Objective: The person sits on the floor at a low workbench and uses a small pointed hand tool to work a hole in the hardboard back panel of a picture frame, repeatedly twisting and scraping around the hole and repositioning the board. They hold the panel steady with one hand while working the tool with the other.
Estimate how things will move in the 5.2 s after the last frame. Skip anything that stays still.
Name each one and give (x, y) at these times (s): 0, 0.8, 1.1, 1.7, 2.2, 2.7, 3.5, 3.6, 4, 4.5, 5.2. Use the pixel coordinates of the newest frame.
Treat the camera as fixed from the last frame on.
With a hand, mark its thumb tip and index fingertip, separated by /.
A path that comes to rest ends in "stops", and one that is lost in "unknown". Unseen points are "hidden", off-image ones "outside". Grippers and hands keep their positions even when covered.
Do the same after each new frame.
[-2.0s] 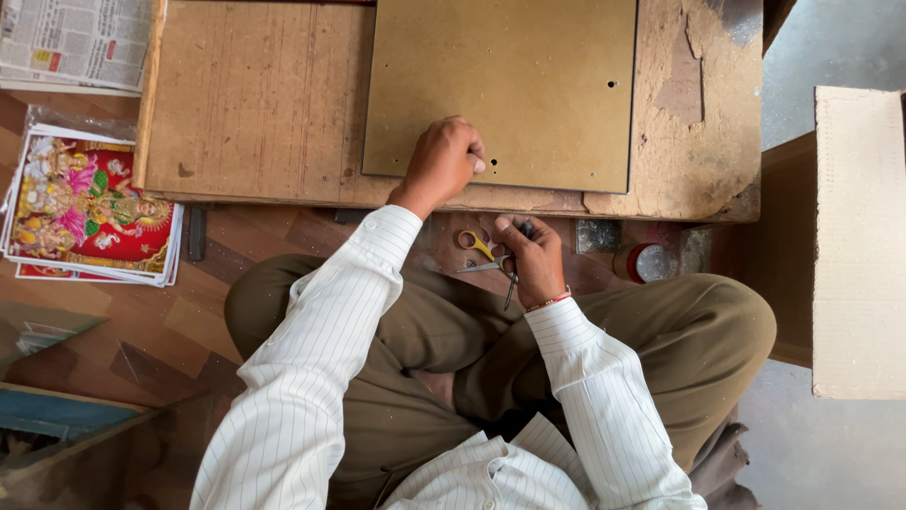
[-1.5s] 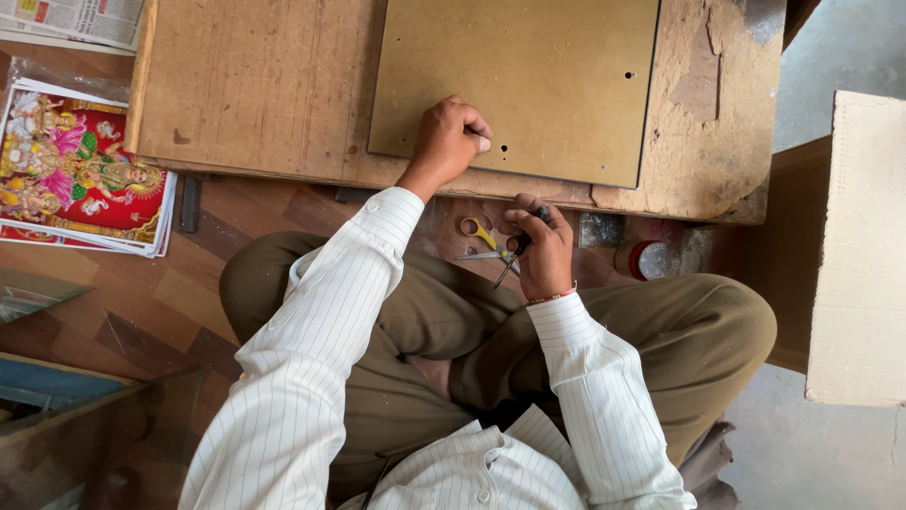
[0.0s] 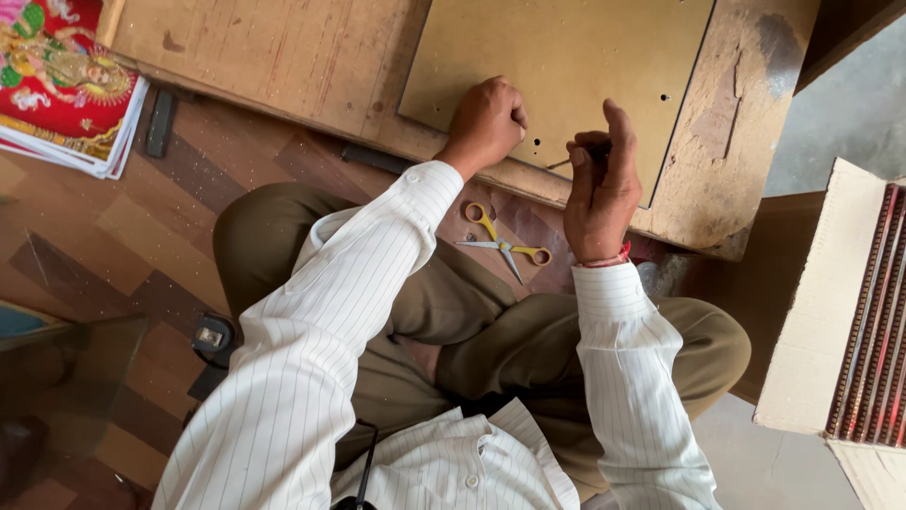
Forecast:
small black-handled screwdriver: (585, 153) (563, 120) (564, 118) (565, 117) (556, 112) (555, 117) (553, 112) (553, 113) (554, 113) (555, 106) (556, 116)
left hand: (516, 127)/(516, 128) (517, 122)/(519, 130) (514, 122)/(520, 131) (521, 121)/(533, 124) (545, 131)/(538, 131) (544, 136)/(535, 133) (546, 133)/(537, 132) (545, 136)/(535, 134) (551, 133)/(543, 127) (549, 127)/(540, 128) (545, 134)/(541, 129)
right hand: (584, 150)/(611, 106) (556, 113)/(590, 66) (555, 110)/(589, 65) (547, 107)/(577, 95) (561, 97)/(571, 75) (555, 99)/(565, 90) (565, 97)/(566, 87) (563, 87)/(569, 86) (566, 96)/(564, 81) (566, 96)/(567, 74) (560, 100)/(562, 88)

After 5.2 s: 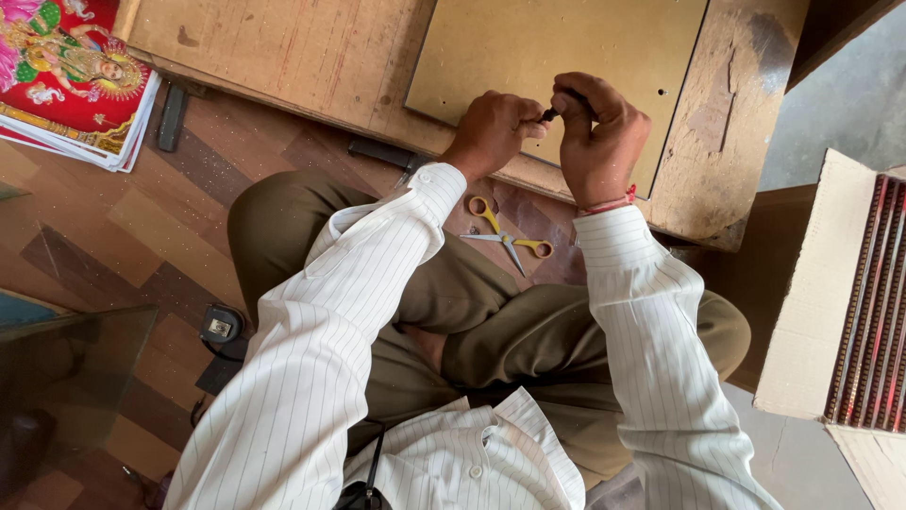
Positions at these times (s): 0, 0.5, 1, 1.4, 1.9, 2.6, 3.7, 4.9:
brown hardboard back panel: (558, 61) (558, 61) (558, 61) (558, 61) (558, 61) (558, 61) (581, 53) (601, 42)
small black-handled screwdriver: (558, 108) (557, 101) (562, 105) (556, 103) (557, 105) (563, 102) (593, 216) hidden
left hand: (547, 128)/(543, 124) (549, 122)/(545, 120) (548, 128)/(540, 120) (548, 125)/(545, 118) (546, 124)/(541, 123) (547, 122)/(544, 121) (458, 110)/(446, 101) (476, 49)/(472, 42)
right hand: (562, 92)/(564, 80) (564, 91)/(562, 69) (559, 90)/(572, 93) (558, 108)/(549, 75) (559, 100)/(560, 89) (560, 97)/(567, 93) (613, 172)/(610, 180) (427, 180)/(427, 173)

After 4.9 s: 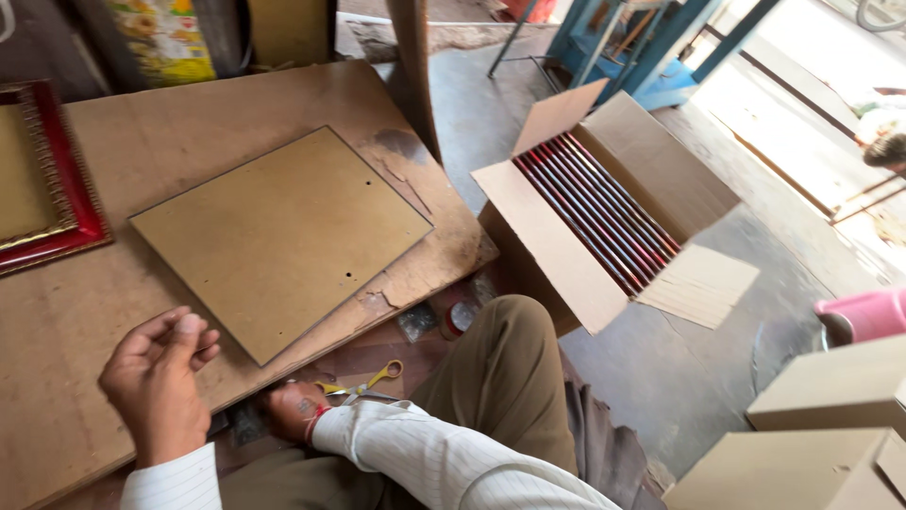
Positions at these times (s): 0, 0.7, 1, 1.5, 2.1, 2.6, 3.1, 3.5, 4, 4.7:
small black-handled screwdriver: hidden hidden hidden hidden hidden (319, 302) (318, 302) (327, 321) (334, 310) (343, 297)
left hand: (190, 316)/(184, 312) (194, 325)/(191, 324) (201, 325)/(201, 325) (201, 324)/(202, 324) (226, 325)/(222, 317) (278, 334)/(256, 331) (279, 333)/(270, 332) (281, 330)/(268, 332) (266, 330)/(259, 333) (270, 315)/(263, 314)
right hand: (254, 416)/(250, 410) (264, 422)/(257, 417) (258, 427)/(251, 425) (255, 425)/(253, 415) (286, 409)/(278, 395) (307, 319)/(303, 315) (306, 315)/(304, 308) (304, 325)/(300, 320) (305, 357)/(283, 355) (322, 302)/(311, 297)

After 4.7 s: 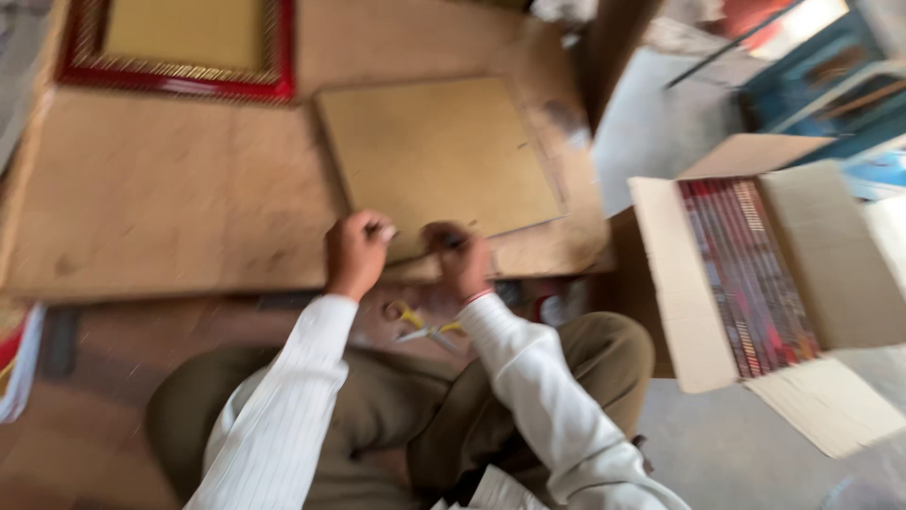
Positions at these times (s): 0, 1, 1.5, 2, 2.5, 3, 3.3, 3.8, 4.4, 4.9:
small black-handled screwdriver: (453, 241) (437, 247) (428, 251) (427, 254) (429, 255) (421, 248) (424, 248) (430, 248) (465, 244) (440, 221)
left hand: (389, 227)/(385, 224) (378, 226)/(376, 226) (383, 227)/(393, 232) (386, 231)/(394, 237) (383, 228)/(384, 222) (382, 234)/(391, 229) (383, 234)/(388, 228) (392, 239)/(383, 237) (393, 247)/(380, 240) (395, 246)/(386, 243)
right hand: (433, 236)/(427, 228) (404, 239)/(398, 229) (407, 237)/(406, 226) (407, 244)/(407, 234) (418, 251)/(414, 247) (417, 246)/(406, 244) (419, 248)/(402, 244) (419, 246)/(415, 233) (457, 228)/(457, 201) (428, 206)/(430, 182)

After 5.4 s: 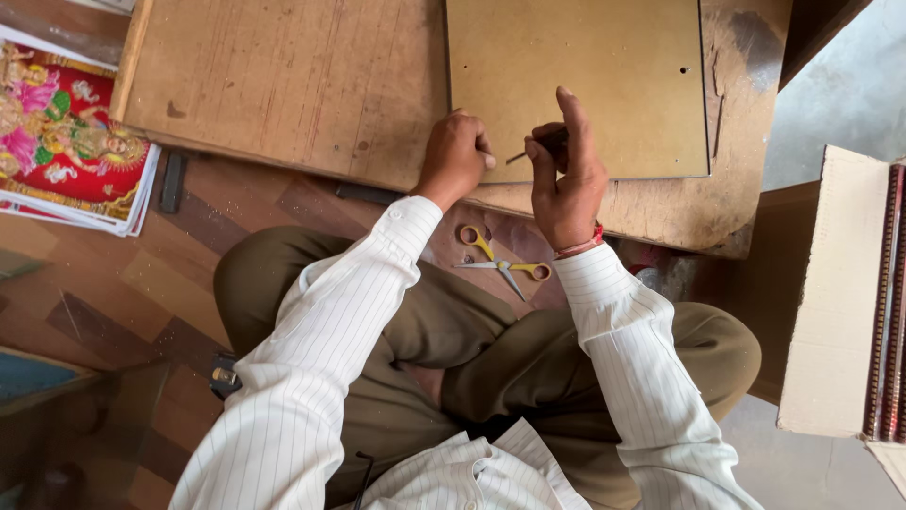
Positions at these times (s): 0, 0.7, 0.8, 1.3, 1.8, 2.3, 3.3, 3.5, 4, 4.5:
small black-handled screwdriver: (542, 146) (533, 156) (533, 154) (554, 145) (551, 148) (548, 149) (533, 153) (531, 153) (526, 133) (512, 133)
left hand: (488, 160)/(481, 155) (488, 158)/(482, 153) (490, 159)/(483, 153) (493, 161)/(482, 155) (488, 159)/(479, 154) (489, 156)/(480, 154) (487, 156)/(484, 153) (488, 153)/(485, 154) (504, 152)/(506, 146) (492, 150)/(494, 147)
right hand: (538, 141)/(563, 89) (528, 153)/(553, 116) (528, 152)/(553, 117) (547, 141)/(582, 110) (541, 145)/(576, 108) (540, 146)/(573, 105) (531, 153)/(558, 104) (527, 152)/(558, 101) (519, 136)/(545, 83) (514, 132)/(512, 87)

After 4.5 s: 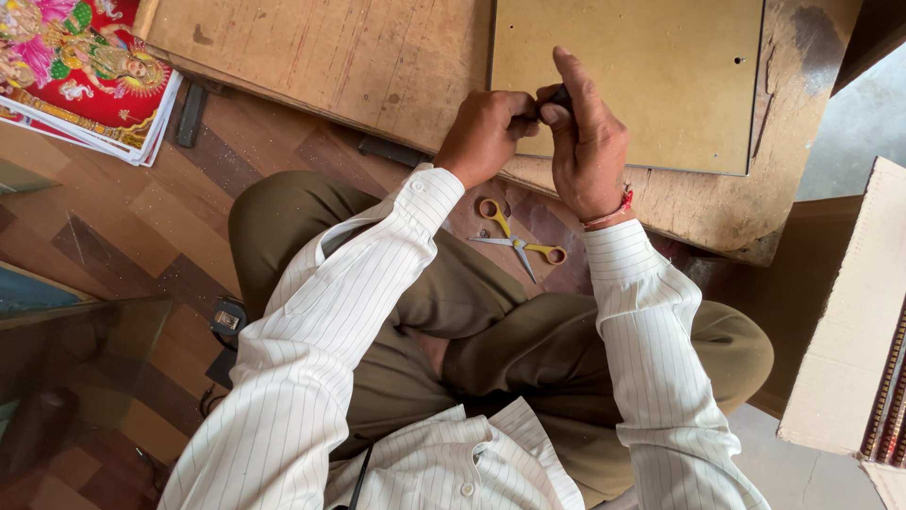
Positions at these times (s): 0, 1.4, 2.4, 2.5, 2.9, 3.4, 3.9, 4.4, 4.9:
small black-handled screwdriver: (555, 102) (565, 106) (569, 112) (567, 114) (574, 117) (558, 127) (565, 130) (580, 99) (571, 102)
left hand: (527, 121)/(529, 118) (542, 127)/(547, 118) (547, 125)/(551, 125) (546, 126)/(550, 126) (551, 127)/(558, 128) (526, 134)/(528, 135) (532, 130)/(543, 128) (561, 132)/(562, 119) (559, 130)/(562, 118)
right hand: (556, 102)/(564, 51) (555, 104)/(566, 78) (570, 109)/(577, 62) (568, 109)/(573, 69) (560, 107)/(575, 87) (538, 125)/(562, 137) (557, 120)/(568, 110) (572, 109)/(579, 71) (568, 107)/(576, 59)

